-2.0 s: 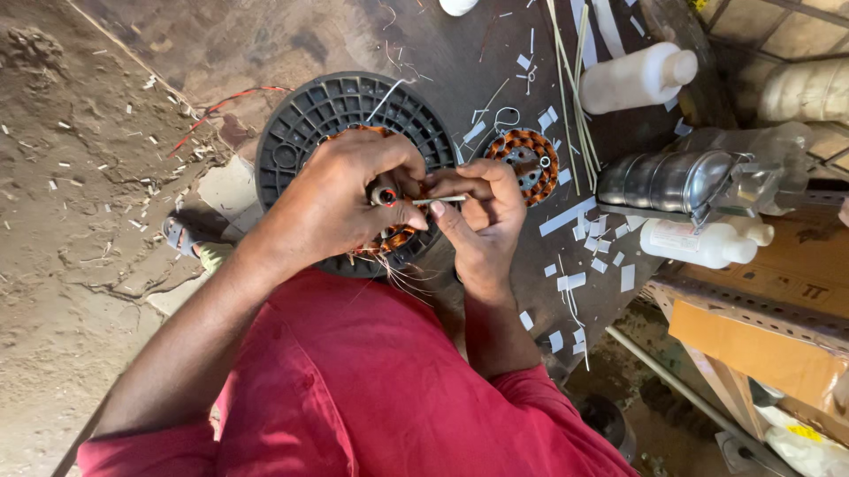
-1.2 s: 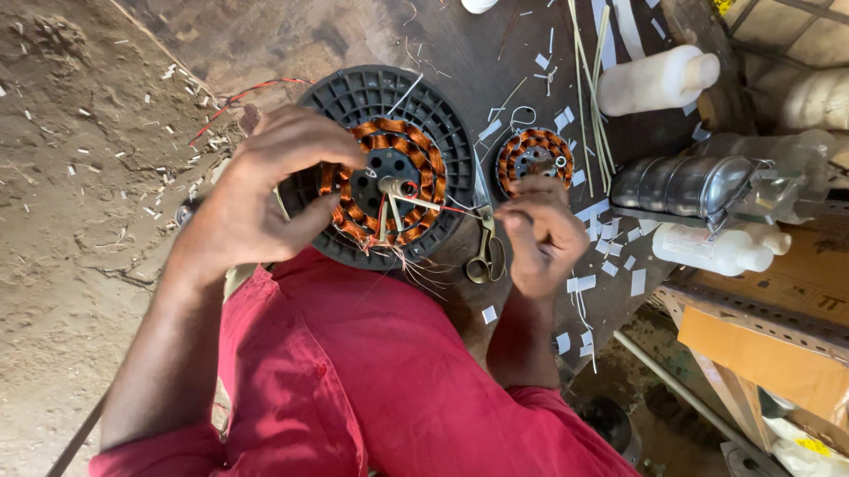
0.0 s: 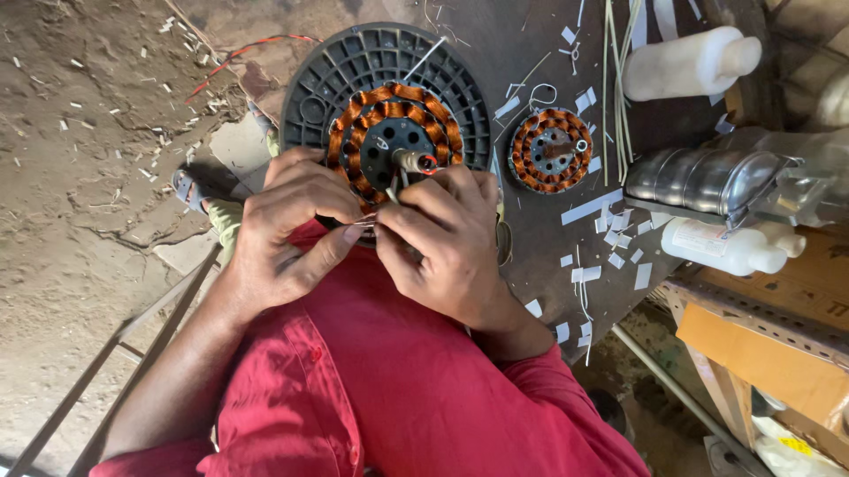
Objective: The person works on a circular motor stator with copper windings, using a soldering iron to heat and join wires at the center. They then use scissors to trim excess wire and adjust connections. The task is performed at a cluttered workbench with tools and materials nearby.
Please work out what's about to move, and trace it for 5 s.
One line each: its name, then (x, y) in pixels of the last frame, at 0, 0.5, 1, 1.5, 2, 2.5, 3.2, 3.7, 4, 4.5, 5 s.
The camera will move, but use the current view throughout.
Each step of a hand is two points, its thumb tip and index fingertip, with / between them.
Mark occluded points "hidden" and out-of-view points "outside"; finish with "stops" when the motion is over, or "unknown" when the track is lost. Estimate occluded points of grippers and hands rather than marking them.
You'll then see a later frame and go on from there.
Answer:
large copper-wound motor stator: (394, 148) (394, 148) (394, 148) (394, 148) (394, 148) (394, 148) (394, 148) (394, 148) (394, 148) (394, 148) (429, 157)
cream insulating sleeve: (494, 268) (455, 169) (456, 176) (563, 170) (482, 187) (476, 179) (460, 187) (454, 182) (448, 189) (402, 190) (426, 198)
left hand: (358, 230)/(352, 220) (385, 196)/(408, 184) (423, 213)/(422, 198) (421, 214)/(422, 204) (416, 221)/(426, 209) (419, 222)/(432, 198) (434, 212)/(429, 195) (396, 196)/(409, 189) (411, 203)/(417, 185) (414, 230)/(403, 214) (375, 236)/(354, 186)
right hand: (376, 228)/(380, 213) (435, 202)/(438, 194) (432, 205)/(438, 198) (564, 190)/(555, 176) (500, 188)/(495, 143) (490, 179)/(498, 165) (469, 186)/(478, 176) (458, 189)/(471, 177) (427, 188)/(457, 176) (427, 201)/(471, 164) (494, 250)/(512, 170)

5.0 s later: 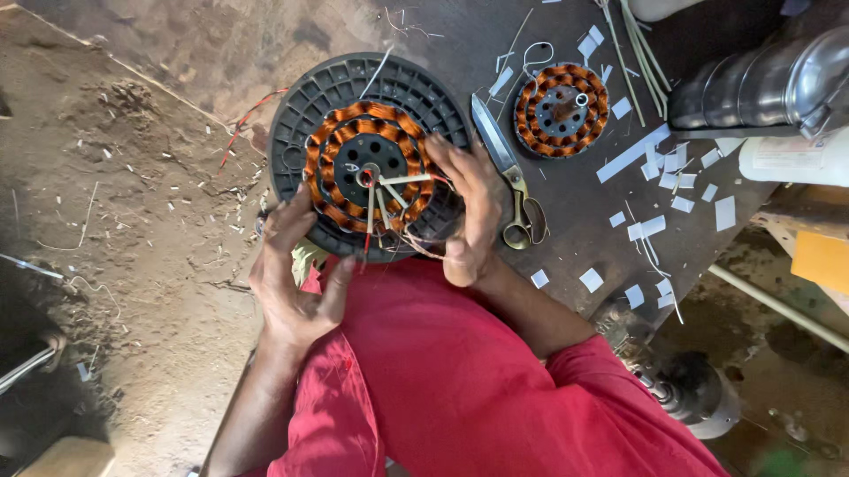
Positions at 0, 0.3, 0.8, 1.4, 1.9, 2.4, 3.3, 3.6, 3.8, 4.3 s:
large copper-wound motor stator: (370, 167) (361, 164) (361, 165) (355, 156) (349, 158) (349, 158) (348, 153) stops
left hand: (348, 252)/(307, 215) (364, 255)/(334, 224) (411, 254)/(409, 197) (368, 239)/(403, 196) (377, 228)/(379, 205) (377, 223)/(382, 199) (404, 216)/(399, 197) (404, 214)/(400, 198) (403, 220)/(403, 200) (397, 221)/(405, 202)
right hand: (450, 238)/(451, 154) (442, 192)/(443, 147) (459, 198)/(446, 185) (388, 251)/(384, 243) (412, 230)/(405, 214) (452, 226)/(451, 222) (436, 220)/(442, 205) (427, 234)/(430, 228) (425, 215)/(429, 211) (433, 201)/(438, 201)

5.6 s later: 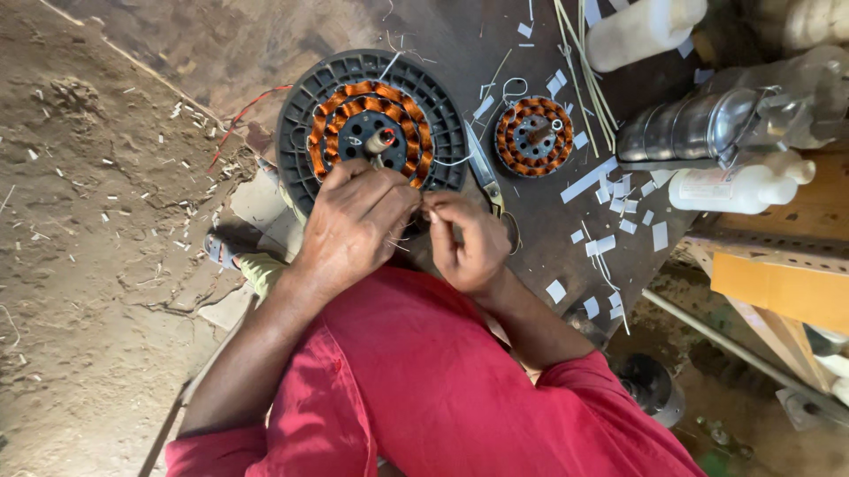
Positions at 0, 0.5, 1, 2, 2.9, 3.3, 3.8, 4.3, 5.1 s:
right hand: (432, 210)/(443, 207) (476, 167)/(490, 165) (430, 198)/(435, 194) (443, 196)/(450, 182) (440, 195)/(442, 185) (464, 194)/(452, 210) (440, 202)/(441, 195) (443, 196)/(453, 184) (445, 207)/(450, 203)

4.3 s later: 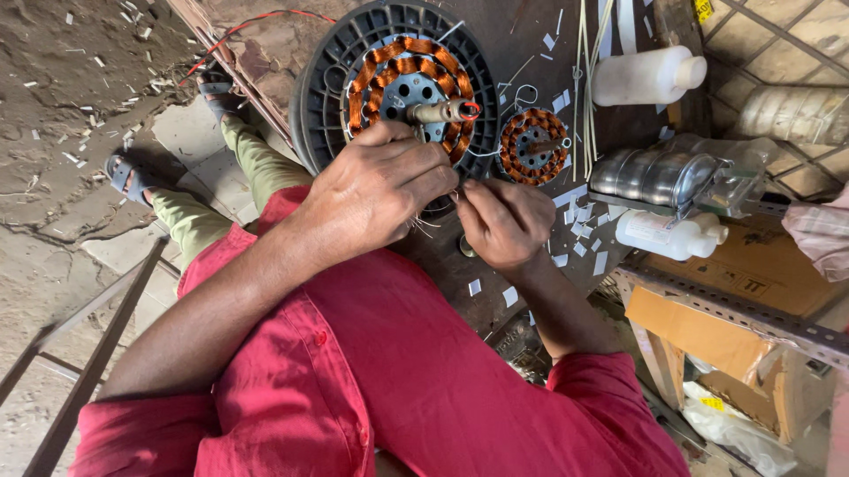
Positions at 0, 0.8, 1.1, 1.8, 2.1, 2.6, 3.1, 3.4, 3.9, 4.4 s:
right hand: (465, 189)/(479, 179) (457, 200)/(461, 196) (456, 200)/(481, 182) (466, 191)/(477, 177) (467, 192)/(459, 201) (463, 196)/(464, 190) (468, 195)/(474, 193) (476, 190)/(469, 189) (478, 196)/(466, 202) (476, 196)/(471, 205)

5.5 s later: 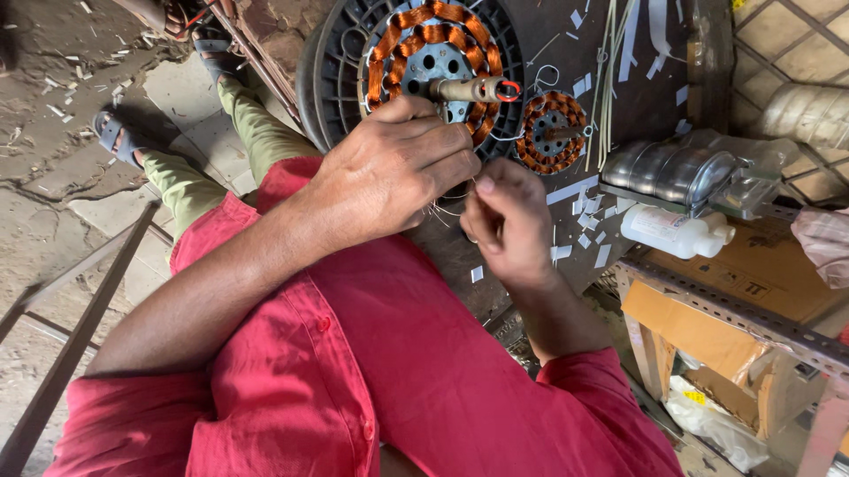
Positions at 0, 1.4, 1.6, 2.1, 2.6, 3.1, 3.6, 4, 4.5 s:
large copper-wound motor stator: (434, 72) (434, 66) (432, 67) (441, 78) (454, 74) (450, 82) (438, 80) (439, 78) (462, 93)
left hand: (449, 185)/(469, 156) (445, 183)/(469, 156) (449, 180)/(472, 156) (457, 189)/(483, 159) (458, 181)/(492, 157) (453, 186)/(479, 168) (446, 176)/(468, 164) (441, 173)/(466, 157) (432, 178)/(463, 157)
right hand: (479, 183)/(480, 180) (481, 193)/(478, 185) (479, 190)/(491, 172) (499, 174)/(501, 168) (494, 175)/(507, 166) (493, 187)/(482, 185) (467, 188)/(463, 185) (472, 189)/(479, 171) (500, 210)/(529, 174)

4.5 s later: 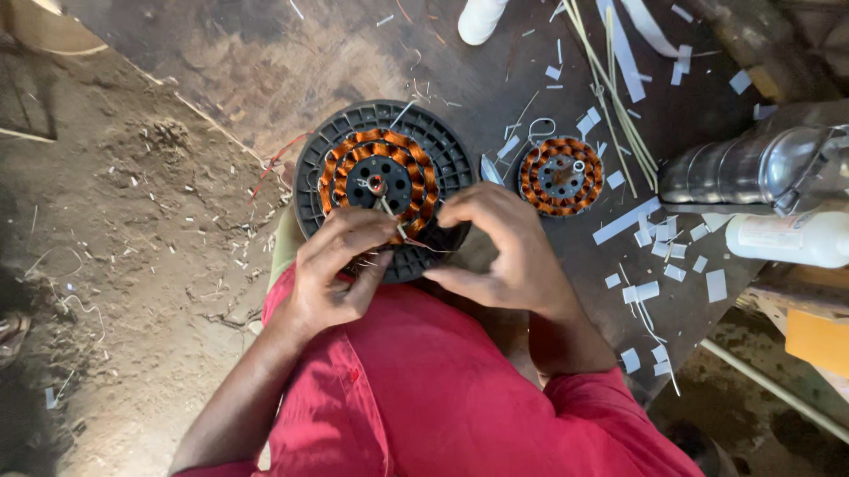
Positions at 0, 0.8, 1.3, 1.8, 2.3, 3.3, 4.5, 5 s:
large copper-wound motor stator: (379, 186) (357, 204) (349, 195) (348, 196) (345, 194) (352, 195) (366, 194) (355, 195)
left hand: (386, 251)/(387, 232) (344, 277)/(313, 178) (379, 272)/(372, 250) (370, 262)/(367, 247) (379, 261)/(382, 243) (394, 262)/(389, 249) (402, 261)/(400, 247) (400, 256)/(393, 243)
right hand: (438, 263)/(448, 228) (384, 261)/(386, 250) (393, 254)/(394, 246) (441, 247)/(446, 240) (413, 254)/(412, 245) (417, 256)/(425, 253) (417, 275)/(420, 268) (412, 264)/(416, 264)

